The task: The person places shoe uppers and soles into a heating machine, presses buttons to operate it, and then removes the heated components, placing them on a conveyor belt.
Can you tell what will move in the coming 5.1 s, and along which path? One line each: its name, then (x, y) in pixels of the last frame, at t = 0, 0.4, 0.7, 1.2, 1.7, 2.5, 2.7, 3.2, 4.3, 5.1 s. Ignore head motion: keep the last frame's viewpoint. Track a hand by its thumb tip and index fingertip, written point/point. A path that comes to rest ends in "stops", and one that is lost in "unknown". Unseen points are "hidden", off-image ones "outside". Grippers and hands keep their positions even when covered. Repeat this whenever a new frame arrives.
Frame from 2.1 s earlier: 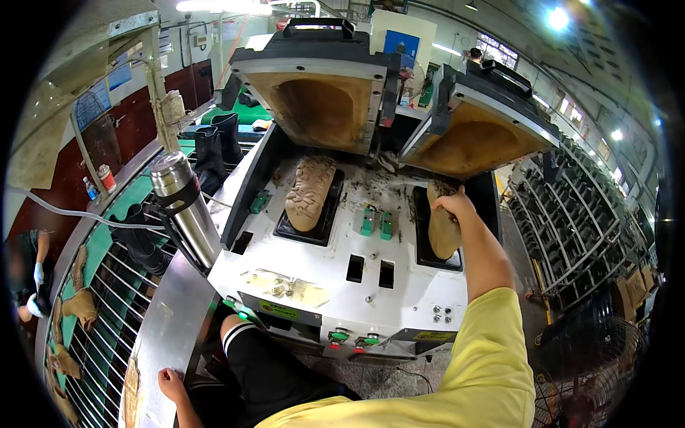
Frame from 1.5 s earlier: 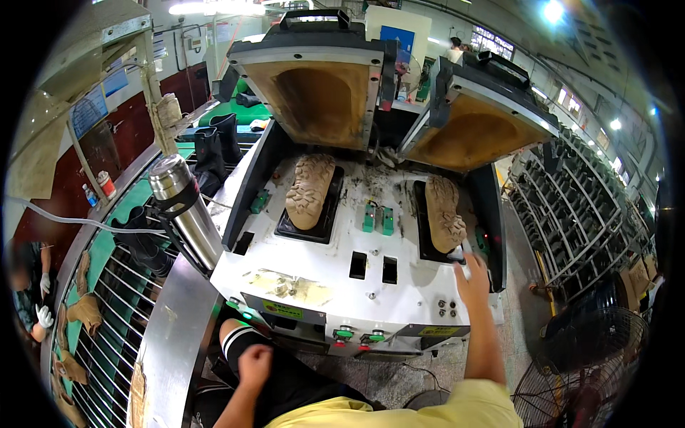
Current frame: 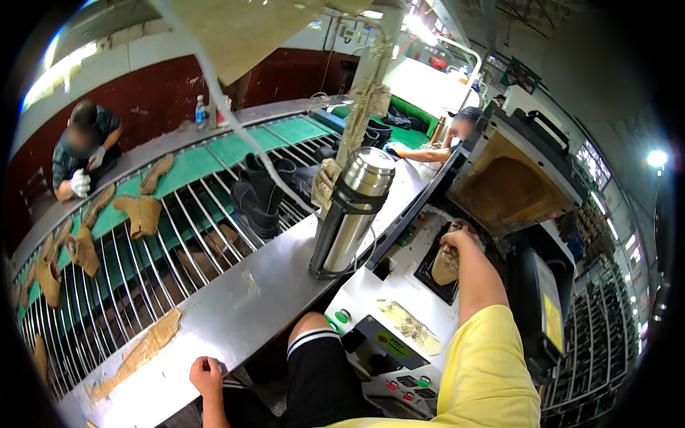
tan suede boot: (452, 254) (474, 248) (459, 265) (224, 350) (210, 293) (201, 232) (200, 239) (212, 230) stops
left hand: (209, 360)/(210, 363) (208, 355)/(209, 358) (265, 350)/(258, 344) (237, 365)/(216, 348) (233, 313)/(206, 309) (219, 250)/(195, 245) (215, 265)/(195, 255) (224, 328)/(224, 323) (258, 179)/(250, 176) (250, 163)/(247, 169)
right hand: (441, 243)/(469, 228) (482, 224)/(498, 211) (493, 250)/(478, 247) (273, 342)/(266, 325) (333, 299)/(330, 290) (333, 300)/(332, 295) (330, 299)/(329, 294) (330, 296)/(330, 292) (354, 311)/(349, 304) (355, 318)/(351, 311)

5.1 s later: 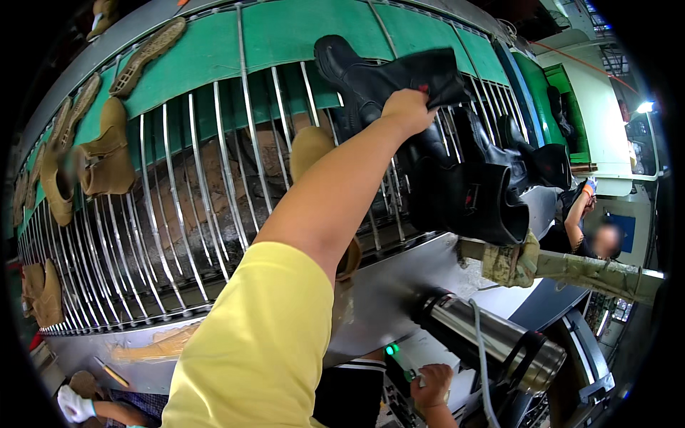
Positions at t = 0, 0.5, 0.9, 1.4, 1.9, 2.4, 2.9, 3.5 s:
tall black leather boot: (387, 82) (157, 183) outside outside (250, 415) (250, 411) (256, 419) (256, 409)
left hand: (439, 109)/(425, 108) (158, 36)/(192, 106) outside outside outside outside outside outside/(261, 425)
right hand: (419, 379)/(421, 374) (428, 370)/(430, 366) (424, 363)/(428, 361) (432, 383)/(434, 381) (435, 376)/(436, 375) (434, 377)/(435, 376) (438, 367)/(441, 362) (436, 367)/(437, 366)

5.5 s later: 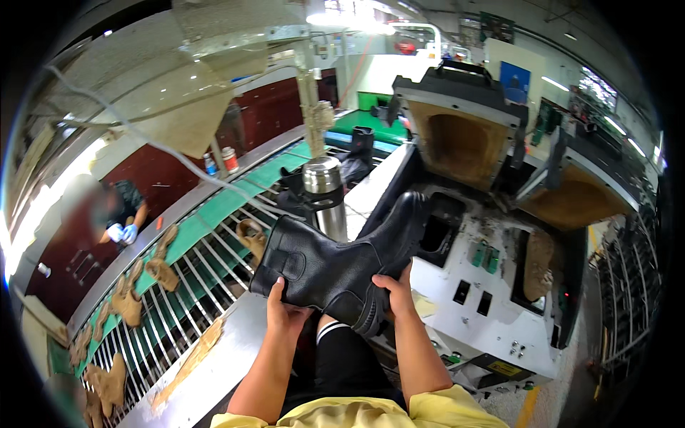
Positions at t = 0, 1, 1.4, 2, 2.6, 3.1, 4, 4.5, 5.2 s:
tall black leather boot: (342, 267) (466, 191) (457, 208) (458, 208) (456, 229) (440, 226) (443, 218) stops
left hand: (284, 279)/(295, 271) (433, 228)/(450, 224) (421, 285)/(428, 293) (255, 328)/(256, 333) (254, 327)/(255, 332) (252, 323)/(253, 329) (384, 332)/(381, 325) (391, 332)/(388, 325) (394, 334)/(392, 326)
right hand: (377, 278)/(401, 248) (455, 169)/(482, 147) (451, 185)/(480, 166) (452, 183)/(475, 170) (444, 205)/(470, 202) (431, 215)/(445, 202) (329, 290)/(323, 275) (324, 306)/(326, 295) (321, 294)/(322, 292)

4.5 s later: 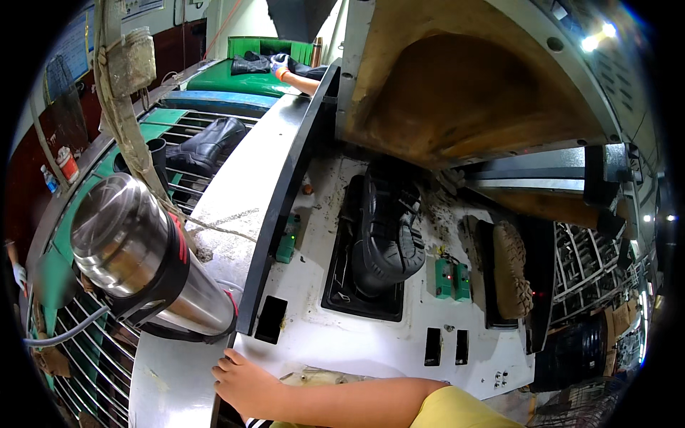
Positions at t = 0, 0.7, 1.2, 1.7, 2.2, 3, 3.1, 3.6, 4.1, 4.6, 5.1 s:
tan suede boot: (512, 270) (512, 270) (512, 270) (512, 270) (512, 270) (512, 270) (509, 271) (510, 261) (527, 328) outside (89, 351)
left hand: (321, 358)/(313, 348) (325, 359)/(318, 348) (327, 360)/(321, 350) (335, 362)/(330, 350) (286, 420)/(287, 415) (179, 407)/(178, 407) (184, 406)/(182, 405) (192, 409)/(191, 408) (277, 427)/(275, 418) outside (111, 360)/(92, 364)
right hand: (237, 406)/(231, 387) (223, 388)/(222, 382) (222, 388)/(221, 381) (224, 385)/(220, 378) (226, 374)/(220, 363) (502, 314)/(517, 288) (509, 272)/(534, 247) (510, 249)/(527, 220) (551, 352)/(551, 342) outside (253, 422)/(239, 415)

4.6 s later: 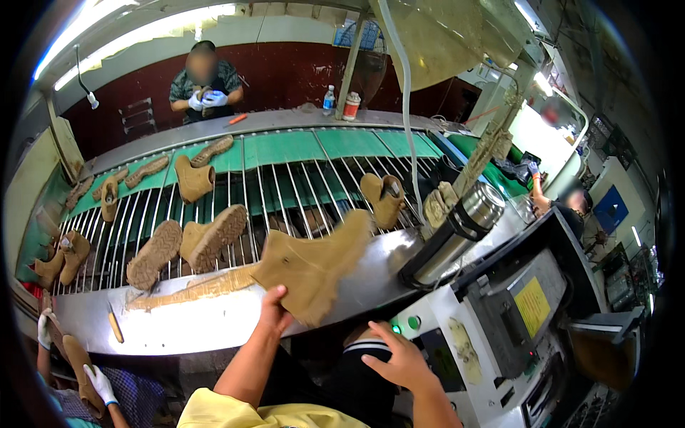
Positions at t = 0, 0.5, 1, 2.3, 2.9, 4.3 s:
tan suede boot: (310, 267) (296, 204) (317, 207) stops
tan suede boot: (213, 238) (213, 238) (223, 227) (434, 391) (546, 420) (552, 390)
left hand: (286, 285)/(298, 271) (312, 224)/(290, 210) (240, 227)/(229, 212) (372, 376)/(382, 368) (363, 329)/(364, 331) (407, 412)/(405, 408)
right hand: (368, 357)/(376, 325) (357, 344)/(359, 331) (355, 342)/(355, 334) (411, 421)/(433, 385) outside outside

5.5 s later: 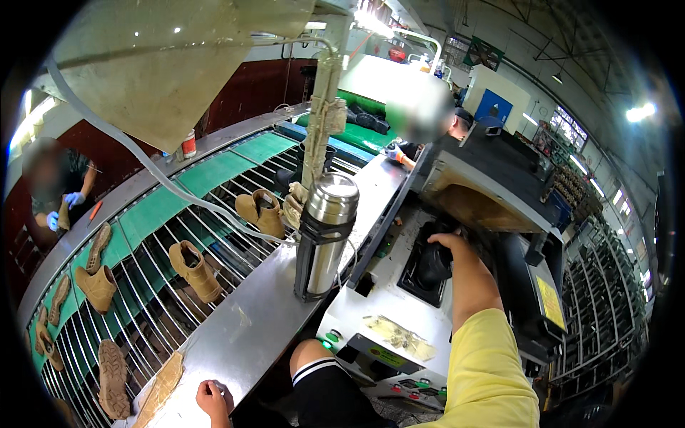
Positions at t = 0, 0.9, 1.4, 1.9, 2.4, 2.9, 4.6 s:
tall black leather boot: (433, 260) (459, 252) (333, 355) (216, 248) (172, 191) (223, 223) (228, 255)
tan suede boot: (112, 379) (112, 379) (112, 379) (112, 379) (112, 379) (112, 379) (201, 405)
left hand: (211, 384)/(214, 384) (214, 381)/(217, 383) (305, 395)/(317, 377) (135, 340)/(134, 329) (177, 189)/(177, 190) (236, 260)/(228, 253) (230, 412)/(216, 393)
right hand: (433, 238)/(461, 225) (485, 223)/(492, 205) (364, 372)/(389, 315) (264, 340)/(262, 319) (342, 330)/(344, 324) (349, 325)/(349, 322) (263, 388)/(245, 370)

